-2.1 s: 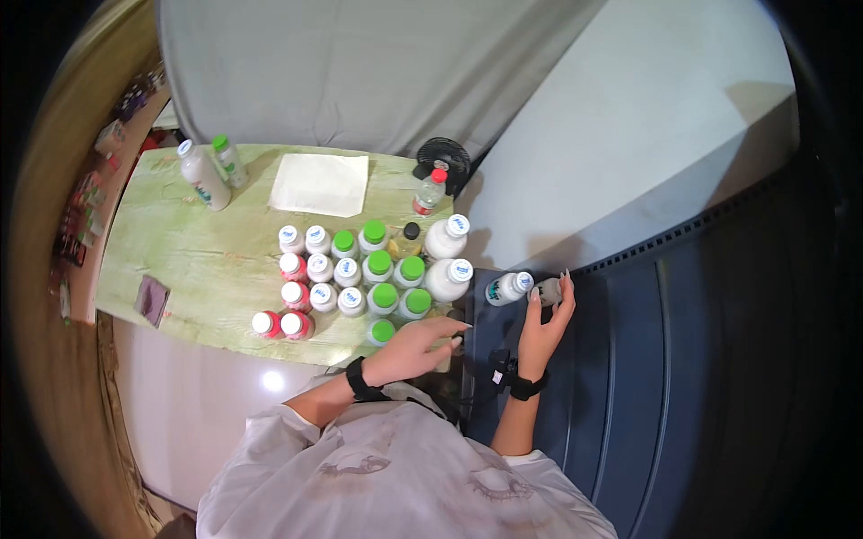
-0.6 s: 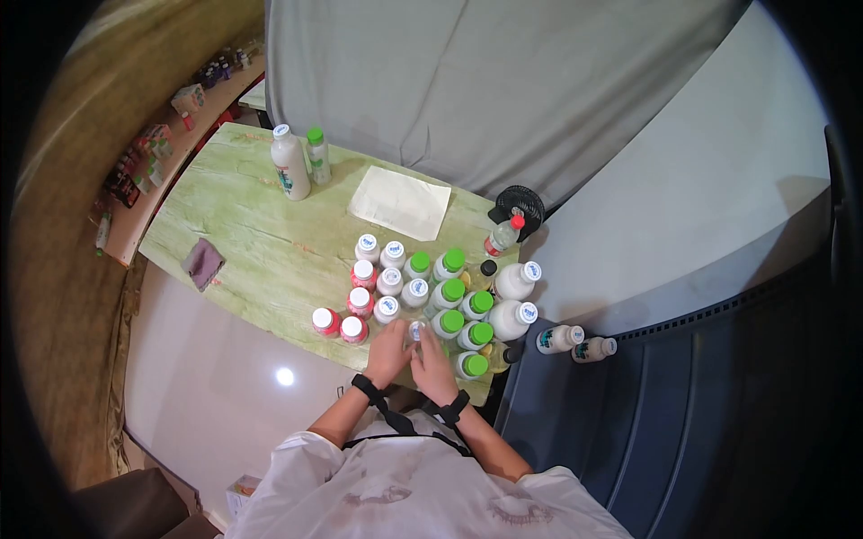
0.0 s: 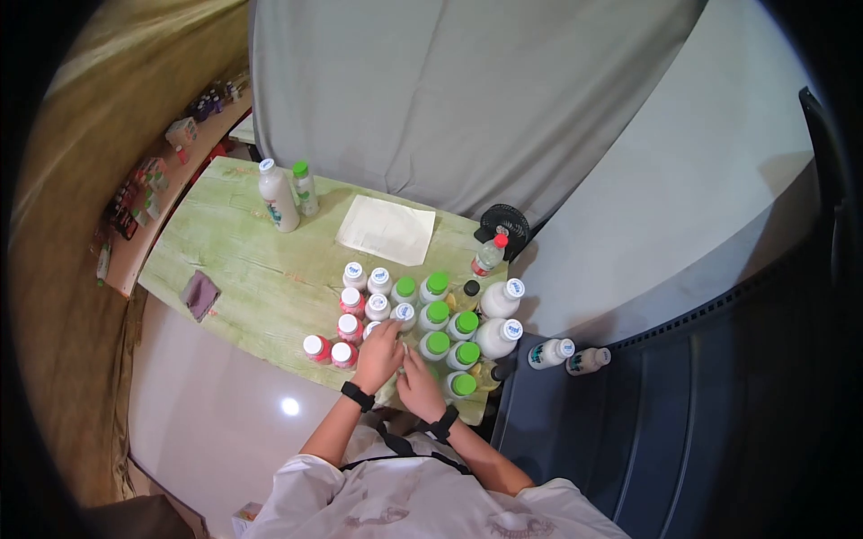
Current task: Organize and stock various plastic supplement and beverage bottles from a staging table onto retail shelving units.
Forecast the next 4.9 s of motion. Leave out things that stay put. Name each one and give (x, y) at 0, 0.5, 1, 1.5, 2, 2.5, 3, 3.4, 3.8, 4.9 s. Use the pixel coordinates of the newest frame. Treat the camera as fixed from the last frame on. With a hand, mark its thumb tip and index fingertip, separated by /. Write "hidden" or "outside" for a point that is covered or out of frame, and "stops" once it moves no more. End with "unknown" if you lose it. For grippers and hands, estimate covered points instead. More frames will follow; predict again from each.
white bottle with teal label: (403, 317) (407, 321) (404, 308) (436, 316) (493, 347) (559, 396) (584, 393) stops
left hand: (400, 344)/(399, 322) (407, 327)/(404, 312) (413, 312)/(399, 296) (432, 309)/(414, 293) (499, 349)/(506, 315) (563, 406)/(592, 388) (559, 412)/(571, 386) (564, 418)/(575, 390) (563, 423)/(575, 396) (495, 434)/(507, 420)
right hand: (399, 375)/(402, 349) (408, 379)/(411, 354) (417, 372)/(423, 343) (439, 357)/(467, 322) (486, 378)/(505, 338) (536, 409)/(564, 378) (572, 395)/(589, 386) (575, 400)/(592, 392) (577, 402)/(593, 393) (578, 403)/(611, 399)

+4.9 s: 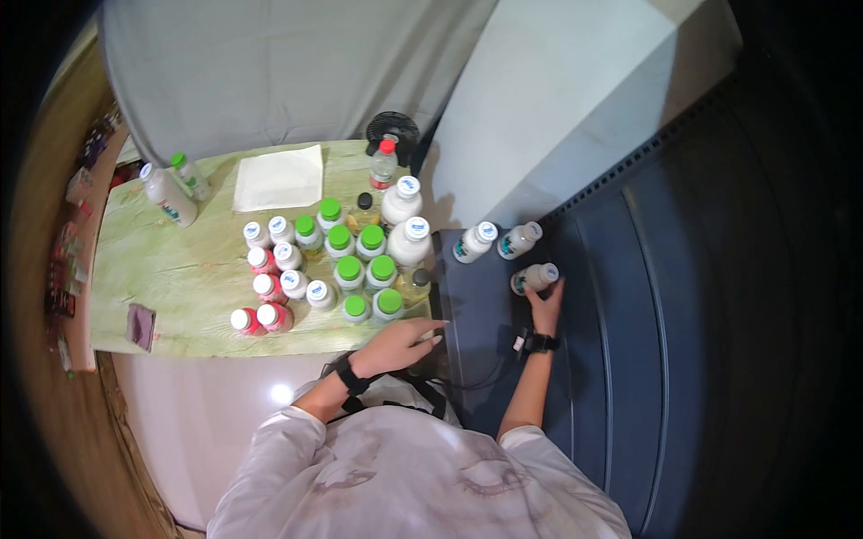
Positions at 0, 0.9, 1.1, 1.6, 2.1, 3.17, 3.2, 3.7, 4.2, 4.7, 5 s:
white bottle with blue-printed cap: (321, 295) (321, 295) (319, 295) (332, 289) (330, 305) (383, 503) (384, 506) (375, 508) (368, 460) (388, 457) (393, 463)
left hand: (435, 343)/(445, 325) (278, 317)/(274, 303) (272, 333)/(268, 319) (287, 395)/(283, 384) (274, 422)/(272, 408) (311, 522)/(314, 511) (314, 524)/(317, 513) (354, 525)/(363, 512) (363, 472)/(368, 457) (383, 467)/(394, 457) (389, 473)/(398, 465)
right hand: (526, 287)/(560, 274) (333, 307)/(329, 275) (310, 317)/(302, 290) (321, 302)/(314, 275) (318, 325)/(311, 305) (374, 534)/(385, 525) (375, 535)/(386, 527) (373, 530)/(384, 522) (365, 475)/(373, 468) (385, 470)/(394, 464) (390, 476)/(398, 471)

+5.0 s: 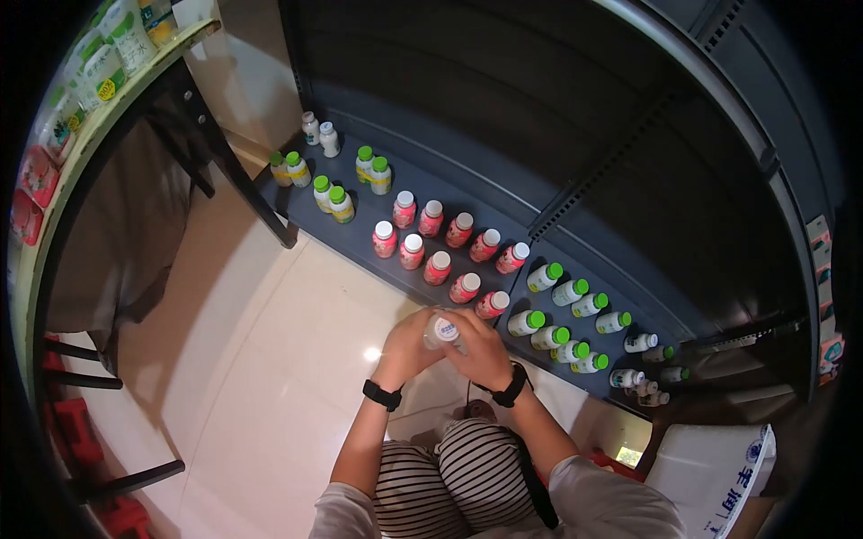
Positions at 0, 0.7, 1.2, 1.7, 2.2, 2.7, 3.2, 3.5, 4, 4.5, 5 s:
white bottle with blue-printed cap: (441, 331) (544, 364) (525, 288) (445, 232) (428, 245) (427, 245) (433, 278) (426, 343) (423, 340) (420, 337) (422, 332)
left hand: (446, 346)/(438, 311) (537, 371)/(533, 338) (522, 306)/(513, 275) (459, 249)/(443, 219) (440, 261)/(424, 238) (438, 262)/(421, 238) (441, 296)/(428, 268) (429, 355)/(422, 334) (423, 356)/(419, 334) (422, 349)/(418, 319) (435, 286)/(419, 267)
right hand: (447, 343)/(443, 312) (541, 376)/(552, 343) (527, 302)/(533, 269) (503, 231)/(497, 207) (491, 234)/(489, 217) (487, 249)/(484, 234) (486, 246)/(484, 226) (472, 236)/(470, 212) (419, 333)/(407, 320) (453, 308)/(450, 291) (459, 295)/(462, 272)

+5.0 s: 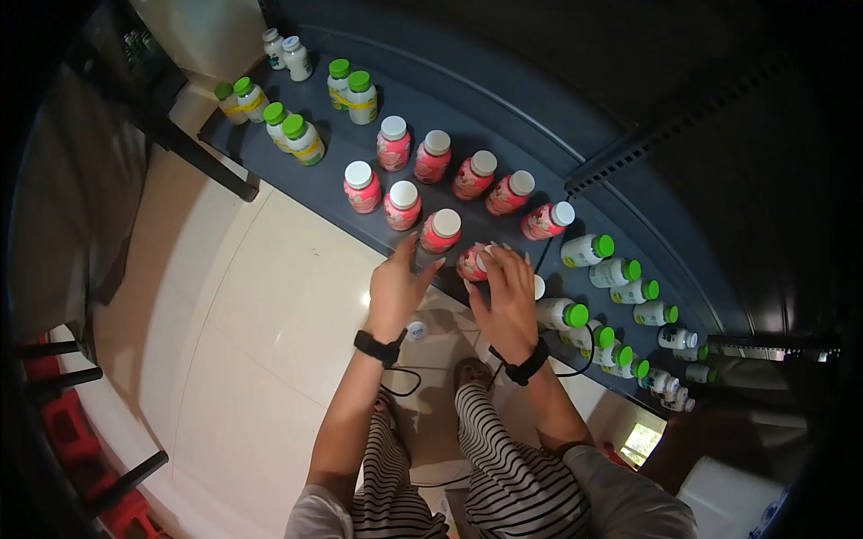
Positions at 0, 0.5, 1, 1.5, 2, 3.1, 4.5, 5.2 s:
left hand: (437, 264)/(412, 234) (458, 242)/(429, 209) (461, 241)/(435, 209) (461, 242)/(436, 209) (436, 262)/(419, 235) (416, 237)/(414, 210) (406, 226)/(403, 198) (397, 229)/(400, 195)
right hand: (473, 285)/(481, 250) (504, 185)/(503, 139) (476, 181)/(478, 150) (470, 182)/(479, 146) (465, 179)/(475, 135) (436, 154)/(438, 130) (509, 290)/(474, 203) (382, 127)/(392, 92)

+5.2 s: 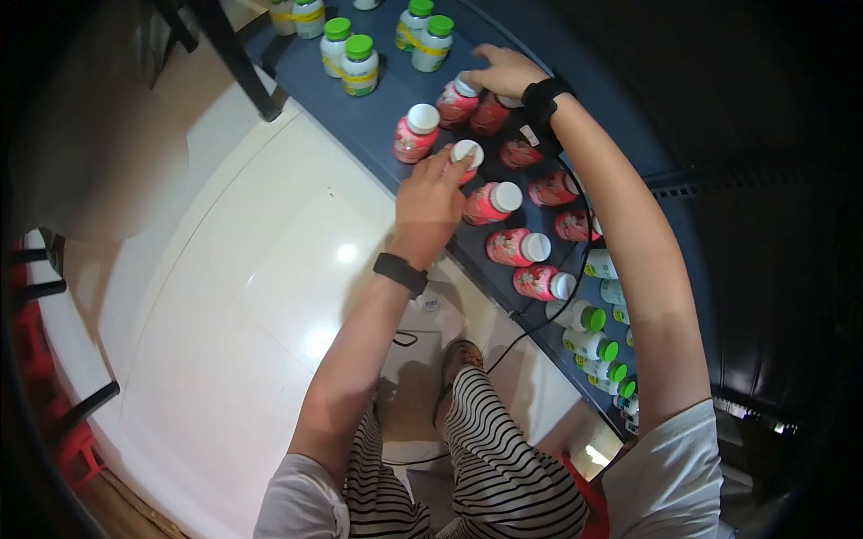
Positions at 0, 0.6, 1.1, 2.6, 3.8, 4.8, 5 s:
pink bottle with white cap: (457, 101) (452, 90) (450, 77) (464, 76) stops
pink bottle with white cap: (415, 133) (415, 133) (415, 133) (419, 130) (399, 104) stops
pink bottle with white cap: (461, 162) (461, 162) (461, 162) (461, 162) (461, 162) (441, 141) (432, 134)
left hand: (454, 189)/(469, 154) (449, 191)/(469, 155) (454, 191)/(468, 156) (427, 150)/(402, 110) (389, 143)/(370, 115) (447, 161)/(430, 119) (440, 153)/(422, 113)
right hand: (461, 79)/(477, 49) (451, 94)/(453, 69) (455, 71)/(453, 52) (480, 80)/(465, 61) (474, 175)/(452, 133) (516, 187)/(506, 154) (518, 188)/(510, 155)

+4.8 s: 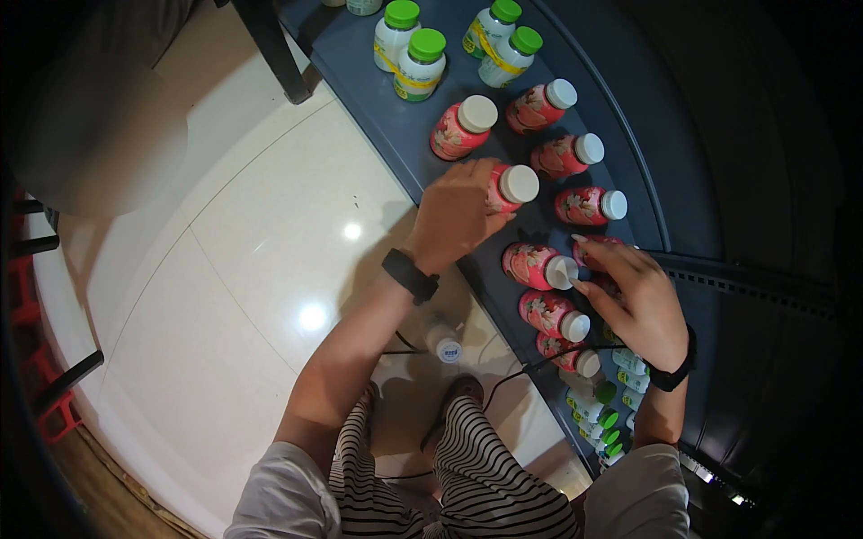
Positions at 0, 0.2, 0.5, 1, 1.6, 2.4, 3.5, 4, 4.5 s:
pink bottle with white cap: (538, 267) (538, 267) (538, 267) (538, 267) (538, 267) (548, 267) (531, 243) stops
left hand: (508, 216)/(501, 162) (501, 205)/(493, 153) (503, 211)/(494, 160) (497, 227)/(476, 165) (490, 269)/(474, 235) (552, 293)/(550, 248) (531, 267)/(528, 219) (535, 274)/(529, 218) (554, 331)/(581, 294)
right hand: (587, 288)/(587, 244) (588, 287)/(589, 245) (590, 289)/(591, 248) (591, 301)/(592, 262) (626, 343)/(635, 301) (621, 340)/(626, 305) (588, 341)/(590, 299) (596, 326)/(600, 287) (629, 304)/(635, 269)

